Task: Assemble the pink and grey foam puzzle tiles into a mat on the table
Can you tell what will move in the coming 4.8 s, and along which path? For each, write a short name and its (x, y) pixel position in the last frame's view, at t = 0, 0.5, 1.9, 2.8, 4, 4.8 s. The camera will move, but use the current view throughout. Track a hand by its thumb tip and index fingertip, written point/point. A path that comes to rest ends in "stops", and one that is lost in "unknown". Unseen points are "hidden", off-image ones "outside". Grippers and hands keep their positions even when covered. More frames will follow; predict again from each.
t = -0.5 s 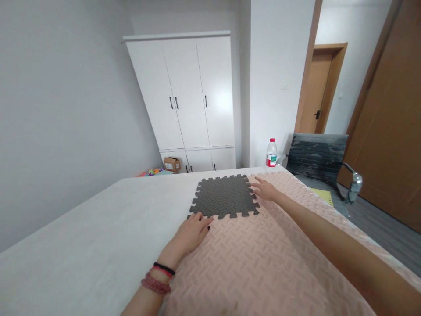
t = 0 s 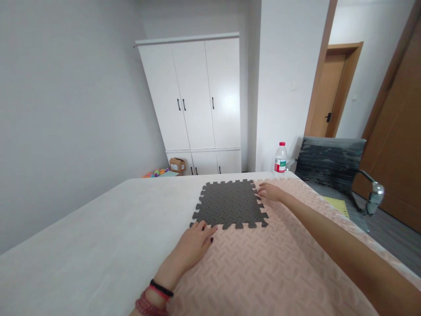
right hand: (260, 193)/(257, 192) (253, 183)/(252, 181) unknown

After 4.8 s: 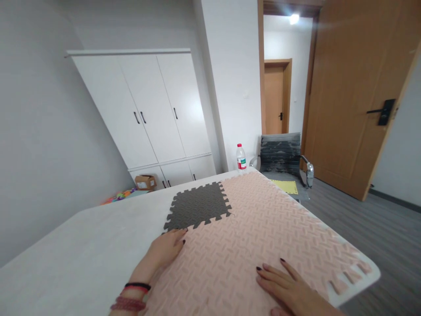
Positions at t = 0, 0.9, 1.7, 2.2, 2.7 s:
pink foam puzzle tile: (286, 241) (286, 241) (289, 229) (233, 225) (249, 221)
pink foam puzzle tile: (249, 188) (249, 188) (251, 186) (226, 170) (227, 176)
left hand: (181, 240)/(187, 231) outside/(252, 286) outside/(256, 290) outside/(258, 296) outside/(255, 293)
right hand: (276, 313)/(257, 278) (369, 273)/(363, 255) (332, 235)/(344, 211) (237, 299)/(218, 269) (259, 310)/(258, 259)

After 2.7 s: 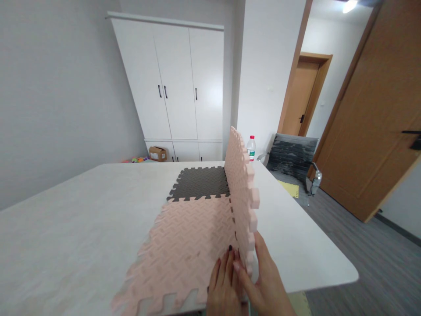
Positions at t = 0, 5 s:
pink foam puzzle tile: (234, 162) (203, 243)
right hand: (241, 264)/(249, 229) (248, 223)/(245, 234)

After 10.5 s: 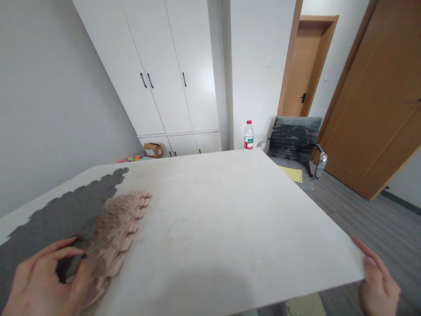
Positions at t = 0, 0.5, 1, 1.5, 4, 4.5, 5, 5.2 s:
grey foam puzzle tile: hidden (257, 216) (283, 230) (283, 226) (285, 231) stops
pink foam puzzle tile: (102, 241) (102, 241) (102, 241) (102, 241) hidden hidden (187, 242) (187, 244)
right hand: (369, 259)/(360, 245) (370, 259)/(359, 246) (370, 266)/(358, 246) (351, 259)/(344, 242) (354, 259)/(346, 243) (352, 262)/(346, 244) (328, 214)/(322, 198) (259, 207)/(249, 195)

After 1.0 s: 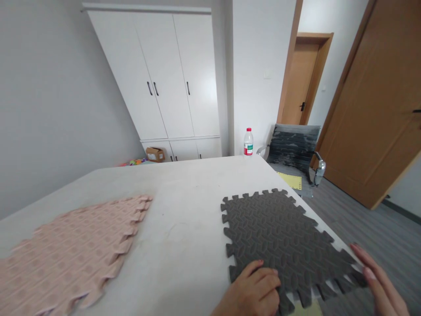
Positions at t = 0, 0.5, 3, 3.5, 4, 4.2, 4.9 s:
pink foam puzzle tile: (76, 243) (76, 243) hidden hidden (185, 245) (186, 248) (186, 244)
left hand: (282, 303)/(273, 301) (270, 305)/(268, 289) unknown
right hand: (363, 272)/(353, 252) (345, 265)/(339, 248) (349, 266)/(341, 250) (347, 268)/(341, 251) (320, 219)/(315, 204) (256, 211)/(247, 200) (232, 217)/(229, 206)

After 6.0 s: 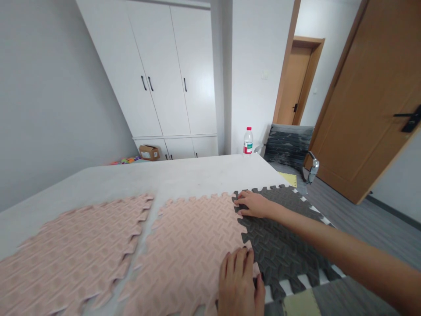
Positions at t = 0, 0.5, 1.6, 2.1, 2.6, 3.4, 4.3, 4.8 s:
pink foam puzzle tile: (82, 241) (82, 241) hidden hidden hidden (258, 169) (253, 172) (252, 172)
right hand: (240, 214)/(236, 206) (233, 200)/(230, 196) (231, 212)/(231, 198) (243, 209)/(238, 196) (294, 185)/(288, 183) (280, 170)/(281, 168) (273, 173)/(275, 175) (268, 186)/(274, 174)

